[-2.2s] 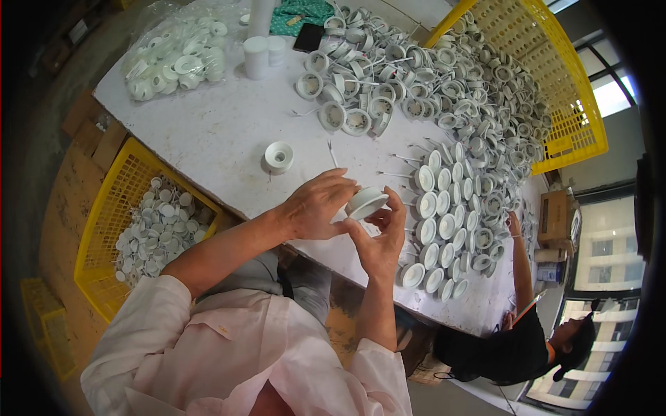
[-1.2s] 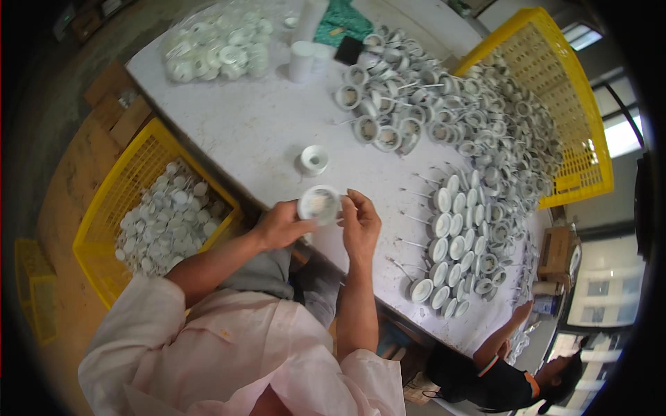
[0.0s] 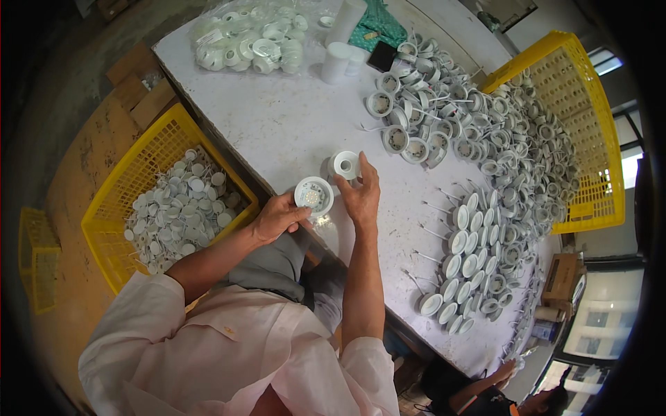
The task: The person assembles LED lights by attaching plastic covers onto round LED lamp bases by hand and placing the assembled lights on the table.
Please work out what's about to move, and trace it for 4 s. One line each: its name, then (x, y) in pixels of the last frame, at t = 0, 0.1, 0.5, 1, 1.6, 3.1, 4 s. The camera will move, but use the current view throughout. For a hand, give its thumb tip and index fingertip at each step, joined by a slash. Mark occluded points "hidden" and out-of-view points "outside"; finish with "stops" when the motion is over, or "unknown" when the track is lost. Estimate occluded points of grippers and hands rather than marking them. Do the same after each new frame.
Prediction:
round white LED lamp base: (313, 196) (313, 197) (321, 193) (337, 209) (340, 217) (364, 222) (490, 185)
white plastic reflector cover: (346, 164) (345, 164) (364, 184) (339, 211) (342, 220) (371, 225) (494, 180)
left hand: (309, 210)/(314, 199) (308, 210)/(314, 201) (316, 206)/(321, 200) (334, 214)/(335, 214) (329, 221)/(332, 215) (354, 232)/(358, 225) (402, 220)/(406, 218)
right hand: (337, 179)/(361, 154) (337, 177)/(361, 153) (355, 196)/(376, 175) (328, 229)/(357, 193) (350, 215)/(353, 208) (368, 231)/(389, 214) (481, 192)/(494, 174)

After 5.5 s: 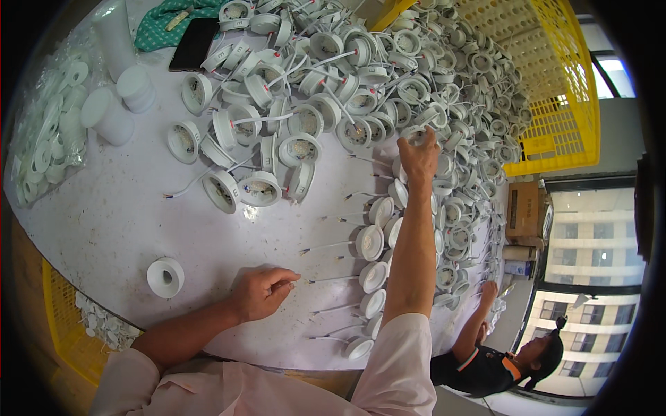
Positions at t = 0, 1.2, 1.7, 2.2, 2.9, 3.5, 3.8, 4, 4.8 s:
round white LED lamp base: (416, 138) (274, 404) (276, 363) (257, 352) (157, 329) (160, 329) (177, 349) (181, 346) (207, 344)
white plastic reflector cover: (165, 277) (165, 277) (165, 277) (165, 277) (171, 264) (182, 326) (178, 344) (183, 341) (207, 341)
left hand: (286, 285)/(295, 277) (256, 378)/(259, 369) (267, 368)/(271, 348) (252, 356)/(252, 336) (161, 327)/(167, 311) (164, 325)/(171, 309) (179, 335)/(186, 321) (183, 337)/(188, 322) (203, 338)/(204, 325)
right hand: (402, 143)/(432, 129) (289, 400)/(281, 391) (287, 350)/(297, 328) (265, 339)/(269, 326) (174, 270)/(189, 234) (191, 321)/(196, 292) (187, 347)/(185, 317) (199, 342)/(206, 310) (221, 326)/(222, 313)

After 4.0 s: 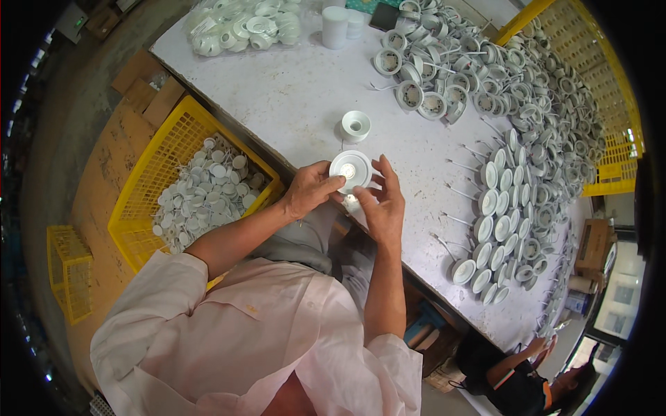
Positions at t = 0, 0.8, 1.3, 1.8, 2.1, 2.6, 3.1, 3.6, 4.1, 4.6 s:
round white LED lamp base: (350, 172) (365, 187) (408, 205) (463, 240) (469, 242) stops
round white LED lamp base: hidden hidden hidden hidden hidden hidden hidden (471, 121) (469, 188) (423, 197)
white plastic reflector cover: (350, 172) (365, 186) (408, 205) (464, 240) (470, 242) stops
left hand: (343, 177)/(346, 176) (353, 194)/(353, 190) (390, 206)/(386, 207) (451, 235)/(442, 228) (458, 237)/(447, 234) (461, 240)/(448, 235) (406, 208)/(404, 207) (356, 201)/(359, 198) (437, 201)/(455, 176) (409, 213)/(413, 197)
right hand: (356, 187)/(378, 159) (374, 188)/(377, 180) (392, 216)/(429, 195) (445, 243)/(476, 234) (468, 276)/(492, 275) (448, 282)/(469, 281) (458, 194)/(469, 184) (467, 123)/(466, 130) (453, 200)/(455, 203) (430, 206)/(436, 198)

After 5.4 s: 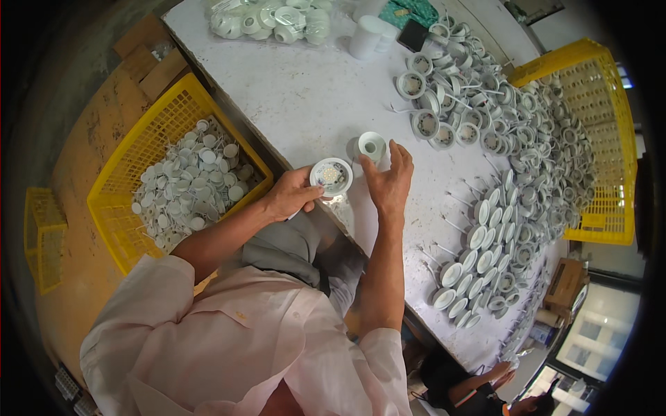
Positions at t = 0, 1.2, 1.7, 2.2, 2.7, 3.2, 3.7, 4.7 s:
round white LED lamp base: (331, 177) (356, 192) (365, 208) (369, 213) (409, 224) (460, 247) (463, 251) hidden
white plastic reflector cover: (370, 147) (354, 188) (360, 203) (364, 207) (404, 221) (457, 245) (460, 249) hidden
left hand: (322, 189)/(331, 178) (343, 188)/(347, 192) (348, 204)/(350, 199) (350, 211)/(351, 202) (384, 219)/(382, 214) (444, 236)/(433, 231) (448, 239)/(438, 234) (390, 228)/(397, 228)
right hand: (365, 160)/(392, 143) (345, 202)/(370, 175) (367, 203)/(372, 194) (368, 204)/(372, 199) (404, 226)/(408, 222) (402, 273)/(411, 269) (399, 271)/(406, 267) (493, 151)/(494, 156)

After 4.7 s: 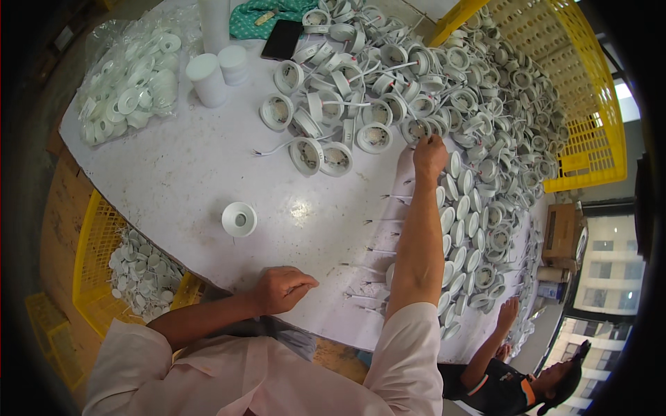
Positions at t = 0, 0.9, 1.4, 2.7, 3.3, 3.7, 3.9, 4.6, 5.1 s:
round white LED lamp base: (418, 132) (367, 273) (324, 283) (230, 254) (244, 268) (249, 270) (246, 273) (268, 269) (319, 259)
white plastic reflector cover: (239, 219) (239, 219) (239, 219) (261, 245) (242, 272) (247, 274) (244, 276) (267, 271) (319, 261)
left hand: (306, 285)/(313, 283) (337, 307)/(350, 262) (309, 300)/(313, 287) (226, 267)/(235, 258) (235, 277)/(242, 270) (238, 276)/(238, 264) (236, 277)/(237, 266) (261, 271)/(263, 264) (305, 256)/(303, 248)
right hand: (424, 137)/(428, 141) (380, 273)/(379, 263) (330, 284)/(338, 275) (263, 251)/(280, 225) (259, 274)/(268, 251) (260, 268)/(265, 260) (257, 270)/(262, 264) (279, 266)/(285, 263) (326, 287)/(340, 278)

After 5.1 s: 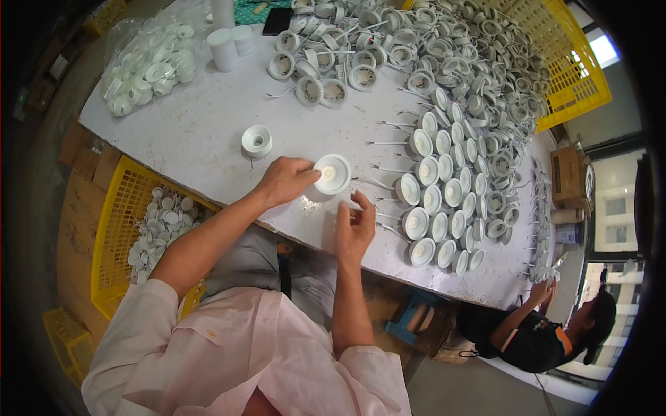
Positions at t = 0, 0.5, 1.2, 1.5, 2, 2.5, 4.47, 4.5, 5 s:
round white LED lamp base: (331, 174) (396, 155) (405, 159) stops
round white LED lamp base: (419, 83) (419, 83) (419, 83) (419, 83) (420, 86) (395, 68) (341, 187) (341, 189) (304, 193)
white plastic reflector cover: (331, 174) (396, 155) (405, 159) stops
left hand: (318, 174)/(316, 173) (388, 152)/(375, 158) (397, 157)/(380, 160) (391, 156)/(374, 160) (344, 173)/(349, 166) (349, 172)/(353, 167) (322, 205)/(331, 187) (323, 206)/(330, 189) (290, 210)/(297, 193)
right hand: (342, 206)/(354, 198) (350, 227)/(358, 217) (347, 232)/(352, 225) (417, 177)/(421, 170) (423, 85)/(437, 77) (400, 68)/(412, 62) (349, 199)/(355, 181) (347, 198)/(352, 182) (309, 192)/(311, 184)

